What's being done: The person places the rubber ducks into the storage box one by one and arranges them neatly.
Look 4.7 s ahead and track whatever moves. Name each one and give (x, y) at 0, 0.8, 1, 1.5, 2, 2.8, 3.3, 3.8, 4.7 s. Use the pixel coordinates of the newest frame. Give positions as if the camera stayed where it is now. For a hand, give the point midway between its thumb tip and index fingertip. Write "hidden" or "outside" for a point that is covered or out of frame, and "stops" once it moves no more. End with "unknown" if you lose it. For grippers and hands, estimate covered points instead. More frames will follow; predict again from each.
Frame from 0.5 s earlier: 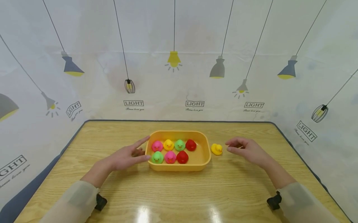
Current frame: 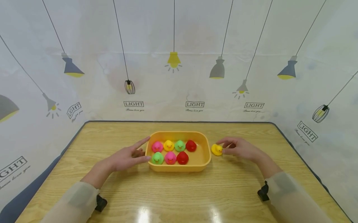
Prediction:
yellow rubber duck: (217, 150) (217, 149) (218, 147) (217, 140) (209, 140) (202, 146) (200, 151) (197, 154) (195, 158)
right hand: (217, 146) (217, 147) (217, 146) (216, 140) (209, 139) (203, 145) (200, 149) (196, 152) (196, 155)

